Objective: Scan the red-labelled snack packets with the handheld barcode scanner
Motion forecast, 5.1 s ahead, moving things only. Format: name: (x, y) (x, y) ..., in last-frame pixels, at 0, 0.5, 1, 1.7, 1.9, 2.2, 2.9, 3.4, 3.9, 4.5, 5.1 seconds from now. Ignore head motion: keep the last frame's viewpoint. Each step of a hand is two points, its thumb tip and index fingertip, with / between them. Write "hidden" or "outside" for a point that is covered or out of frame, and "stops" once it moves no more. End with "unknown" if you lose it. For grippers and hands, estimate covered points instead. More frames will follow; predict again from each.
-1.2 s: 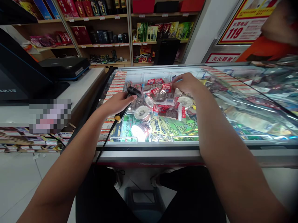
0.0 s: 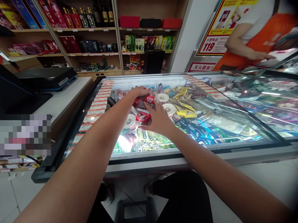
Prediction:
black and yellow barcode scanner: (111, 102) (111, 102) (111, 102) (111, 108) (111, 110) (110, 105) (157, 86) (149, 89) (139, 95) (135, 110) (136, 107)
red-labelled snack packet: hidden hidden hidden hidden hidden hidden (131, 104) (129, 107) (121, 99) (105, 93) (104, 97)
red-labelled snack packet: (146, 105) (147, 106) (152, 109) (139, 113) (139, 113) (139, 113) (139, 113) (139, 113) hidden hidden hidden
right hand: (139, 128)/(146, 103) (145, 126)/(146, 102) (149, 126)/(152, 101) (151, 125)/(149, 103) (150, 130)/(145, 105) (133, 118)/(130, 116) (152, 86)/(156, 85) (144, 87)/(147, 88) (134, 93)/(136, 97) (126, 106)/(132, 110) (128, 102)/(133, 106)

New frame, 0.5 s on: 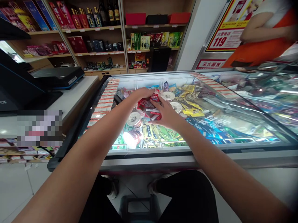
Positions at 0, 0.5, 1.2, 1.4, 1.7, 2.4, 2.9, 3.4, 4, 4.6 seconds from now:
black and yellow barcode scanner: (117, 100) (117, 100) (117, 106) (116, 107) (116, 102) (163, 83) (155, 86) (145, 93) (140, 107) (142, 104)
red-labelled snack packet: hidden hidden hidden hidden hidden (137, 101) (134, 104) (126, 96) (111, 91) (110, 95)
red-labelled snack packet: (152, 104) (157, 107) (145, 109) (145, 109) (145, 109) (145, 109) (145, 109) hidden hidden hidden
left hand: (157, 89)/(148, 94) (165, 89)/(157, 91) (138, 92)/(129, 85) (123, 115)/(114, 113) (119, 115)/(115, 113) (148, 118)/(139, 109) (147, 116)/(142, 107) (122, 98)/(122, 96) (107, 93)/(107, 91) (105, 97)/(107, 93)
right hand: (150, 123)/(151, 100) (154, 124)/(157, 99) (156, 123)/(154, 101) (155, 127)/(150, 103) (138, 115)/(135, 113) (158, 83)/(162, 83) (150, 84)/(153, 85) (140, 90)/(142, 94) (131, 104)/(137, 108) (134, 99)/(138, 103)

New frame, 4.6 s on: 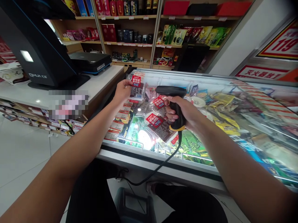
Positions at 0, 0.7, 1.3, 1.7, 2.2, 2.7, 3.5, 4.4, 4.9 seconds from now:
black and yellow barcode scanner: (175, 105) (187, 97) (181, 104) (175, 110) (175, 110) (175, 111) (188, 96) (181, 105) (180, 106)
red-labelled snack packet: (136, 88) (127, 95) hidden hidden hidden hidden hidden hidden hidden
red-labelled snack packet: (160, 126) (160, 126) (140, 102) (135, 97) (133, 97) (133, 96) (130, 98) hidden hidden
red-labelled snack packet: hidden hidden (167, 123) (167, 123) (167, 123) (167, 123) (167, 123) (141, 99) (140, 99)
left hand: (130, 89)/(133, 85) (153, 114)/(146, 112) (137, 91)/(138, 91) (131, 86)/(132, 86) (130, 84)/(132, 84) (130, 84)/(132, 83) (130, 87)/(127, 85) (134, 83)/(137, 84) (133, 83)/(135, 83)
right hand: (166, 98)/(169, 104) (181, 86)/(184, 94) (171, 98)/(173, 105) (165, 106)/(171, 114) (165, 106)/(172, 115) (164, 106)/(173, 115) (181, 88)/(182, 95) (172, 112)/(183, 119) (171, 112)/(181, 117)

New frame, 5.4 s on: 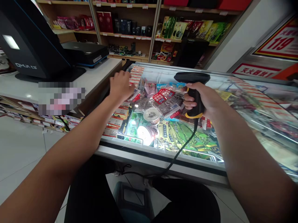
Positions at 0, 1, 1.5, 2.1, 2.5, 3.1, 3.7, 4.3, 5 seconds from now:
black and yellow barcode scanner: (194, 92) (186, 99) (188, 96) (190, 98) (188, 100) (190, 99) (180, 102) (181, 103) (182, 100)
red-labelled snack packet: (164, 103) (142, 89) (131, 91) (133, 93) (128, 91) (123, 91) (123, 91) hidden hidden
red-labelled snack packet: hidden hidden (169, 96) (169, 96) (169, 96) (169, 96) (157, 97) (147, 86) (140, 77)
left hand: (136, 85)/(132, 79) (139, 87)/(139, 86) (126, 85)/(122, 75) (137, 97)/(139, 84) (147, 100)/(145, 91) (158, 104)/(155, 97) (154, 96)/(155, 88) (140, 88)/(146, 76) (133, 77)/(136, 69)
right hand: (185, 87)/(186, 91) (175, 102)/(186, 107) (177, 97)/(179, 100) (181, 97)/(184, 101) (179, 99)/(183, 102) (180, 98)/(184, 102) (170, 100)/(170, 101) (170, 107)/(176, 107) (173, 108)/(179, 110)

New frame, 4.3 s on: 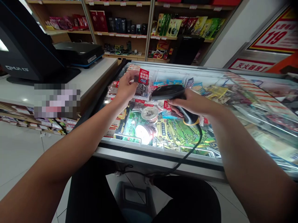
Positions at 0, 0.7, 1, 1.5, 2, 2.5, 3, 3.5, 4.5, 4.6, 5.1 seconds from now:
black and yellow barcode scanner: (177, 100) (178, 97) (177, 96) (181, 103) (184, 99) (189, 96) (187, 100) (187, 97) (184, 89) (189, 88) (190, 94)
red-labelled snack packet: (142, 84) (135, 75) (120, 88) stops
red-labelled snack packet: hidden (150, 94) (150, 94) (150, 94) (149, 95) (143, 92) (143, 93) (143, 93) (143, 93) (143, 93) hidden
red-labelled snack packet: hidden hidden (174, 107) (174, 107) (174, 107) (174, 107) (175, 107) (147, 94) (135, 85) (132, 82) (133, 86)
left hand: (136, 87)/(141, 74) (129, 76)/(131, 67) (120, 81)/(119, 78) (148, 107)/(151, 96) (145, 106)/(149, 97) (143, 103)/(143, 95) (173, 113)/(167, 106) (143, 77)/(144, 81) (127, 69)/(128, 73) (124, 69)/(127, 69) (149, 92)/(151, 94)
right hand: (167, 104)/(172, 105) (169, 106)/(175, 108) (168, 102)/(176, 107) (173, 110)/(184, 113) (177, 105)/(186, 108) (181, 100)/(187, 103) (177, 103)/(181, 101) unknown

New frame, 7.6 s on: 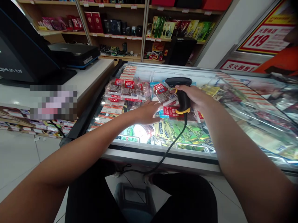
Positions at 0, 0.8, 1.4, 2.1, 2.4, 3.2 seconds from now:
red-labelled snack packet: (164, 94) (141, 75) (136, 76) (128, 88) (128, 88) hidden
red-labelled snack packet: hidden (167, 97) (167, 97) (167, 97) (165, 97) (140, 74)
left hand: (163, 119)/(163, 106) (135, 81)/(136, 76) (129, 80)/(131, 75) (165, 125)/(171, 115) (164, 121)/(167, 111) (137, 82)/(140, 73)
right hand: (174, 87)/(173, 91) (168, 91)/(168, 91) (168, 93)/(172, 94) unknown

